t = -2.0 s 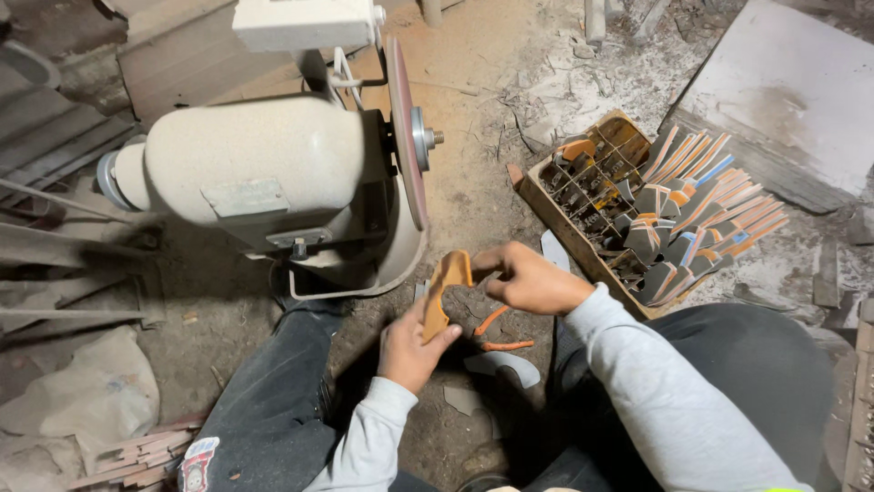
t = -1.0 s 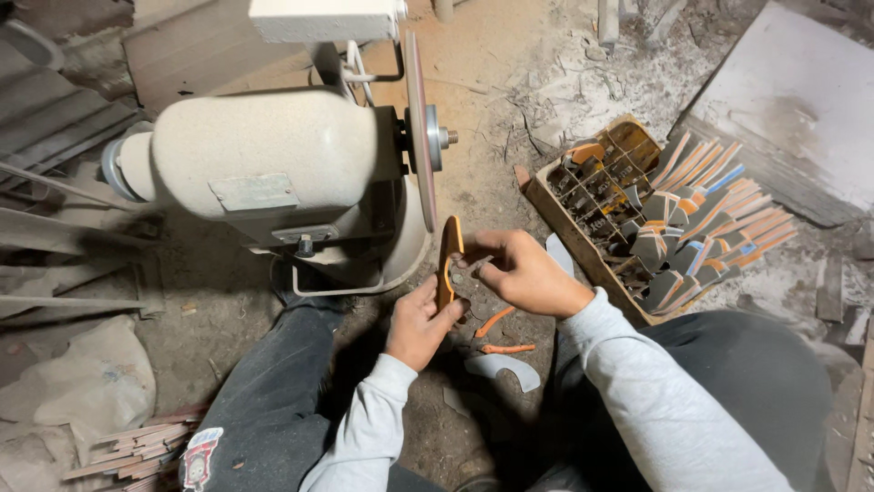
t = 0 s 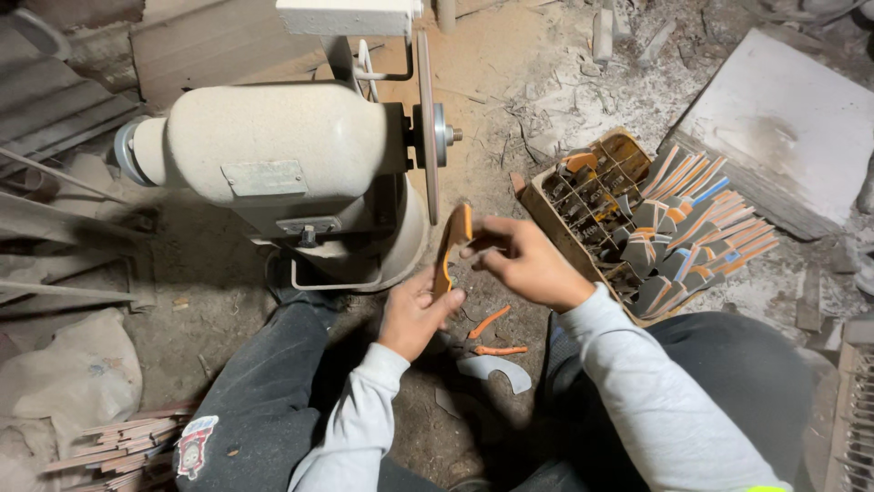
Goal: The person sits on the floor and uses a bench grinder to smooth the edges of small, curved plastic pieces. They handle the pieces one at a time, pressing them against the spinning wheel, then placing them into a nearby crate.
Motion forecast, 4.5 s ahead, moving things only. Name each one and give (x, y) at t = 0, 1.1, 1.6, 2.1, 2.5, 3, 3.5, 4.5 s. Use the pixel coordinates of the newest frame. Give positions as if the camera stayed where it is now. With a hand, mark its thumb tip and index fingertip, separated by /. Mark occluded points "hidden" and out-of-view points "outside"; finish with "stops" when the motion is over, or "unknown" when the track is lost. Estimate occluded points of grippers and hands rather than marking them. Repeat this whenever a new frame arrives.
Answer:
orange curved plastic piece: (451, 249) (475, 260) (446, 218) (457, 282) (461, 258) (437, 207) (458, 293) (504, 352)
left hand: (457, 295)/(452, 268) (458, 312)/(416, 261) (455, 266)/(457, 243) (455, 348)/(445, 306) (448, 323)/(437, 279) (449, 249)/(453, 233) (444, 352)/(438, 312) (447, 346)/(433, 313)
right hand: (483, 256)/(459, 231) (488, 276)/(486, 261) (468, 225)/(445, 195) (493, 305)/(468, 282) (493, 275)/(465, 252) (453, 215)/(437, 177) (510, 323)/(476, 289) (479, 377)/(477, 363)

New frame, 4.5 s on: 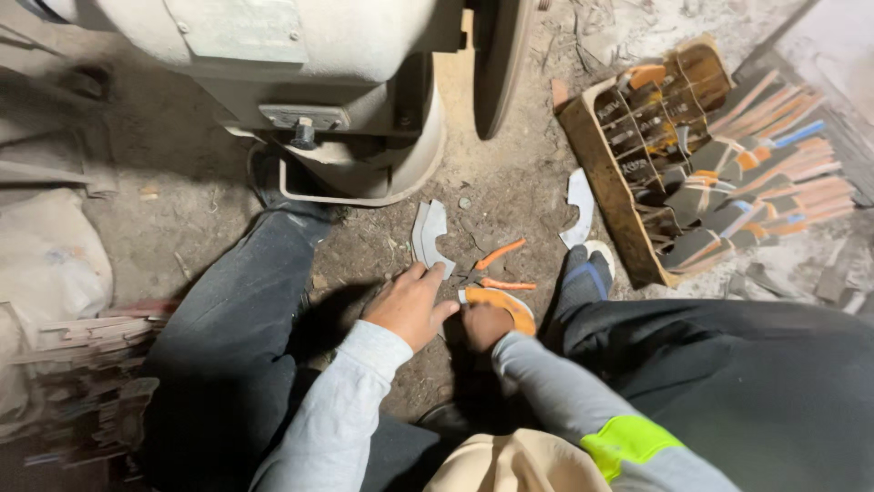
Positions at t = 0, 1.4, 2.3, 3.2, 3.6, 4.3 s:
orange curved plastic piece: (504, 305) (478, 293) (419, 273) (464, 254) (537, 273) (717, 207)
stack of grey curved pieces: (500, 299) (477, 299) (422, 280) (476, 265) (557, 288) (734, 205)
left hand: (453, 307)/(440, 264) (457, 304)/(442, 262) (401, 235)/(390, 221) (439, 229)/(452, 226) (515, 253)/(528, 241) (475, 269)/(472, 257)
right hand: (473, 328)/(473, 312) (502, 310)/(511, 273) (435, 301)/(438, 273) (493, 287)/(500, 264) (577, 315)/(559, 271) (697, 224)/(712, 227)

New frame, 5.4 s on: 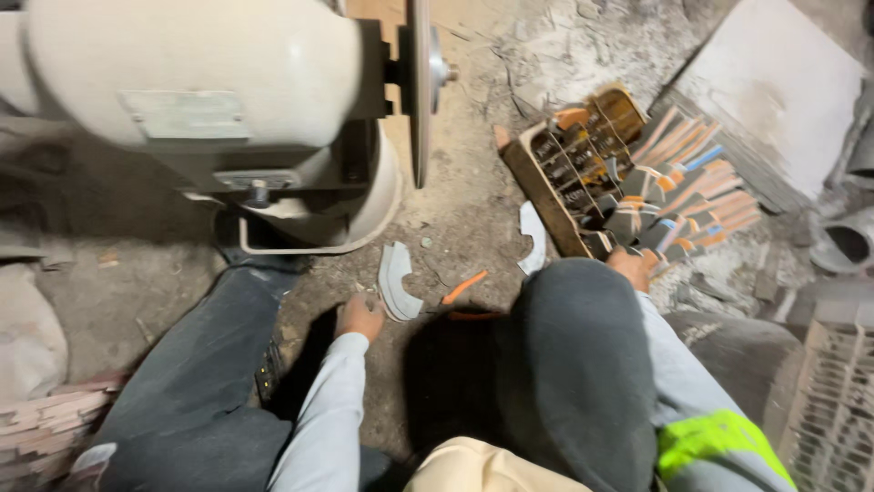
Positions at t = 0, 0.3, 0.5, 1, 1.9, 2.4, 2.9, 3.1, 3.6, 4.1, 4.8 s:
stack of grey curved pieces: (598, 246) (613, 262) stops
stack of grey curved pieces: (396, 283) (405, 271) (409, 261) (443, 267) (436, 290) (413, 278) (408, 267) (409, 267) (403, 278) (405, 275) (396, 293)
orange curved plastic piece: (571, 118) (571, 118) (571, 118) (571, 118) (571, 118) (571, 118) hidden hidden hidden (575, 111) (613, 94)
left hand: (387, 300)/(372, 295) (420, 290)/(380, 290) (423, 288)/(398, 288) (450, 276)/(435, 281) (420, 305)/(416, 283) (401, 301)/(398, 285) (403, 302)/(391, 279) (402, 305)/(390, 282) (397, 316)/(386, 296) (402, 314)/(389, 293) (389, 316)/(366, 304)
right hand: (615, 259)/(614, 250) (648, 267)/(651, 261) (686, 270)/(690, 266) (525, 258)/(537, 241) (420, 340)/(429, 316) (523, 203)/(521, 192) (569, 138)/(566, 111) (570, 135)/(567, 114) (567, 138)/(565, 114) (563, 129)/(564, 118) (635, 72)/(649, 61)

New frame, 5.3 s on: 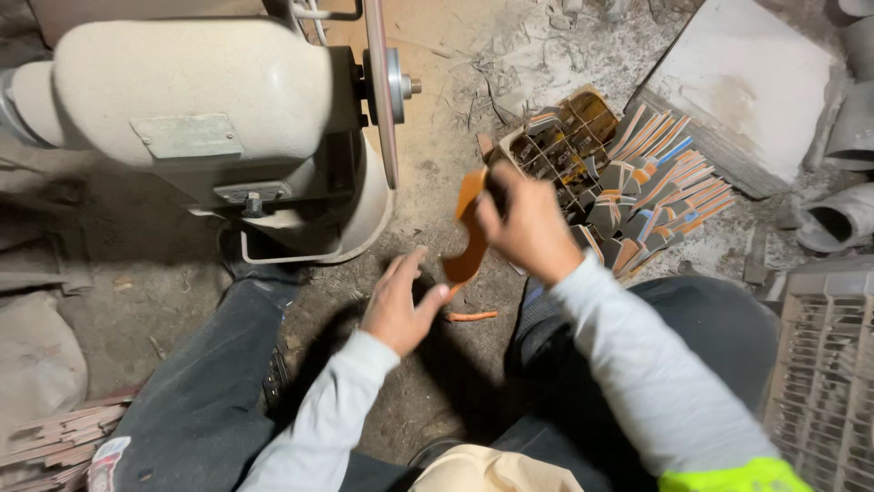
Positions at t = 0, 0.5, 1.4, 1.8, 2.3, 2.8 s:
orange curved plastic piece: (470, 232) (416, 258) (419, 268) (388, 197) (397, 264) (396, 188)
left hand: (441, 290)/(422, 251) (416, 310)/(402, 277) (411, 325)/(399, 285) (402, 260)/(401, 235) (408, 330)/(393, 294) (401, 242)/(398, 209)
right hand: (485, 199)/(488, 189) (427, 228)/(421, 229) (445, 274)/(414, 252) (409, 212)/(388, 167) (433, 276)/(401, 244) (414, 204)/(393, 158)

